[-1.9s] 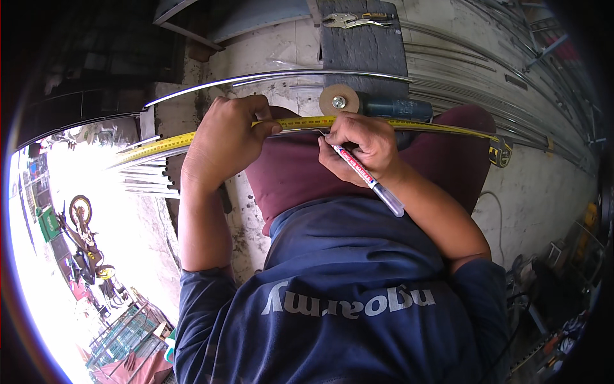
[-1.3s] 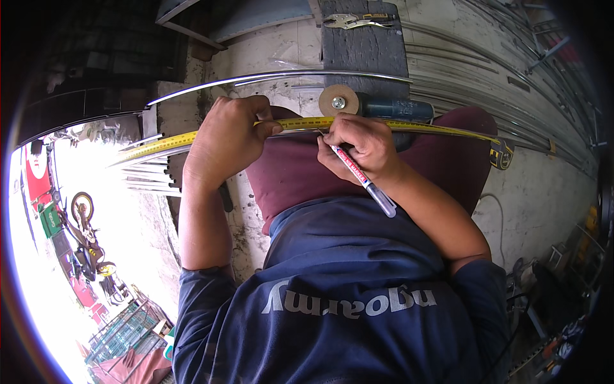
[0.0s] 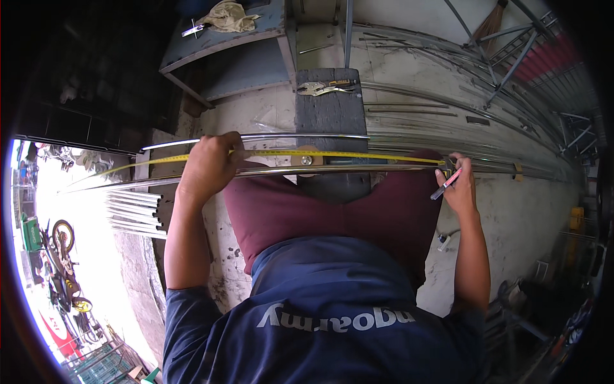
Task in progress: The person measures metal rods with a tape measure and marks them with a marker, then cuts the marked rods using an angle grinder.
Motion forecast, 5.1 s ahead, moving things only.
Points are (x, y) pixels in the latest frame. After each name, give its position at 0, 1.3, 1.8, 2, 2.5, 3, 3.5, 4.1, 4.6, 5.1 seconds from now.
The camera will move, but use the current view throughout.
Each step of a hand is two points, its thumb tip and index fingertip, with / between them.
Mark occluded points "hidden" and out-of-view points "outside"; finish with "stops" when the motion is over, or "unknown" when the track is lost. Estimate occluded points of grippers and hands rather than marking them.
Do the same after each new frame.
yellow and black tape measure: (448, 166) (391, 149) (382, 129) (381, 116) (358, 99) (337, 92) (390, 106) (375, 189) (383, 175) (350, 156)
white and red marker pen: (447, 183) (404, 149) (392, 132) (390, 121) (363, 106) (346, 87) (427, 94) (389, 141) (352, 127) (328, 132)
left hand: (244, 154)/(239, 150) (195, 128)/(196, 119) (241, 131)/(238, 129) (230, 126)/(228, 122) (265, 113)/(261, 106) (330, 109)/(313, 85) (292, 109)/(296, 105) (311, 136)/(311, 117) (311, 143)/(312, 132) (310, 146)/(306, 136)
right hand: (438, 171)/(456, 158) (385, 148)/(404, 134) (374, 132)/(396, 112) (372, 123)/(394, 101) (345, 112)/(373, 80) (329, 99)/(361, 68) (385, 93)/(401, 75) (417, 197)/(367, 139) (406, 149)/(321, 117) (344, 124)/(330, 129)

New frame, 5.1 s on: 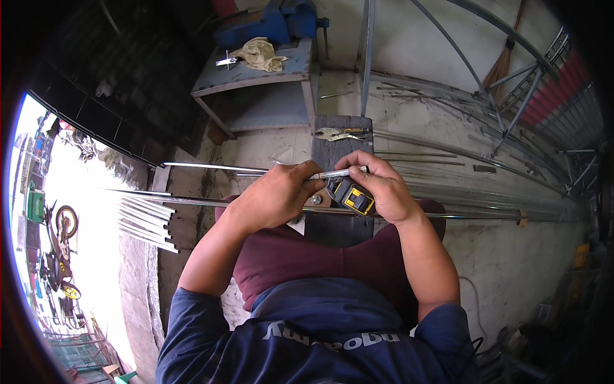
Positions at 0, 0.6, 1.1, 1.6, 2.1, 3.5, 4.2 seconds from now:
yellow and black tape measure: (352, 196) (369, 150) (383, 147) (381, 145) (337, 85) (298, 66) (298, 66)
white and red marker pen: (336, 174) (331, 122) (280, 67) (287, 65) (287, 65) (287, 65) hidden
long shiny metal rod: (324, 210) (324, 210) (324, 210) (324, 210) (324, 210) (310, 214) (318, 221)
left hand: (319, 184)/(317, 176) (315, 143)/(311, 138) (281, 73)/(275, 84) (361, 139)/(367, 112) (338, 102)/(332, 78) (163, 200)/(165, 188) (157, 206)/(155, 197)
right hand: (350, 168)/(337, 172) (376, 130)/(361, 136) (389, 141)/(374, 143) (388, 141)/(373, 142) (395, 136)/(382, 141) (388, 136)/(386, 140) (392, 250)/(386, 251)

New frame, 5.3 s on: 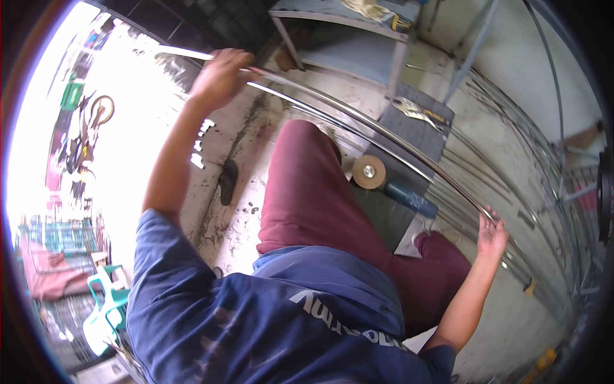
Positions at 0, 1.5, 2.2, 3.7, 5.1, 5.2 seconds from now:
long shiny metal rod: (360, 116) (382, 144) (371, 145) (399, 158) (373, 140) (374, 139)
left hand: (252, 75)/(249, 59) (352, 124)/(340, 113) (335, 117)/(323, 109) (315, 114)/(321, 101) (420, 169)/(421, 154) (420, 169)/(421, 154)
right hand: (504, 219)/(497, 214) (512, 225)/(505, 230) (495, 209)/(488, 217) (488, 194)/(485, 198) (388, 207)/(397, 188) (395, 211)/(399, 199)

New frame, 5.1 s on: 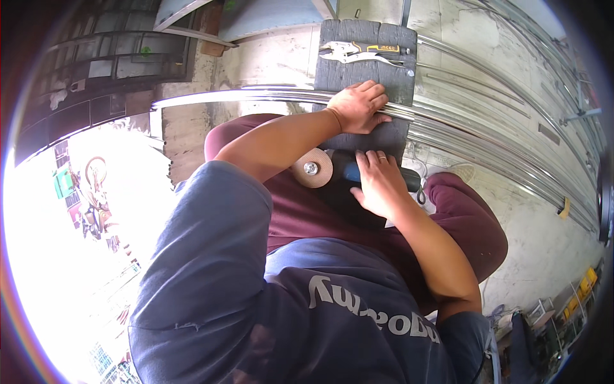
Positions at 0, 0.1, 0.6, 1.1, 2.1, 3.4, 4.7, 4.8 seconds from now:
long shiny metal rod: (326, 98) (327, 97) (319, 94) (385, 107) stops
blue angle grinder: (351, 172) (353, 174) (509, 192) (472, 187) (431, 179) (425, 181) stops
right hand: (359, 184)/(363, 160) (370, 184)/(370, 169) (504, 196)/(501, 160) (478, 186)/(469, 164) (451, 159)/(440, 148) (416, 170)/(440, 151) (417, 165)/(443, 147) (417, 165)/(443, 147)

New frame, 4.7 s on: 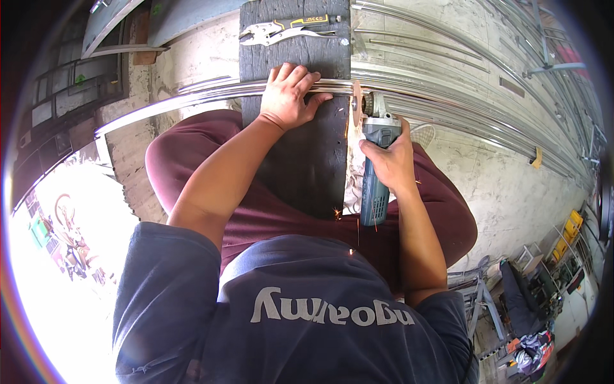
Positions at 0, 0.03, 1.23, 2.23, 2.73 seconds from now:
right hand: (365, 141)/(393, 116) (365, 141)/(393, 116) (369, 143)/(385, 126) stops

